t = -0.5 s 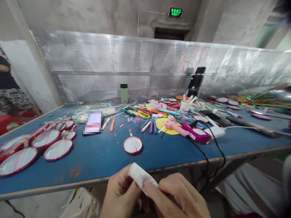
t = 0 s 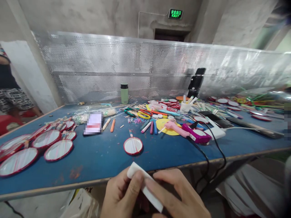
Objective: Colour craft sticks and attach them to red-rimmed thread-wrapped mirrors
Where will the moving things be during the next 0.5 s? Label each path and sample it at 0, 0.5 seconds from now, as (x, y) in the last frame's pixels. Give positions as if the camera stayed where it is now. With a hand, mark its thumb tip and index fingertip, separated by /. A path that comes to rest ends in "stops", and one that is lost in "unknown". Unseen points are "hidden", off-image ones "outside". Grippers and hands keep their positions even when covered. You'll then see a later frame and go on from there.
left hand: (147, 173)/(149, 187) (154, 190)/(159, 173)

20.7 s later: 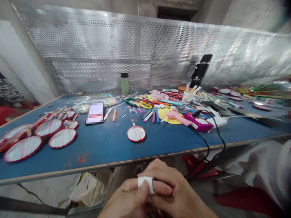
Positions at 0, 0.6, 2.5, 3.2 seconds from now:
white tissue: (145, 184) (145, 184) hidden (135, 166)
right hand: (143, 197)/(137, 185) (149, 195)/(142, 189) (167, 175)/(160, 176) (145, 177)/(139, 179)

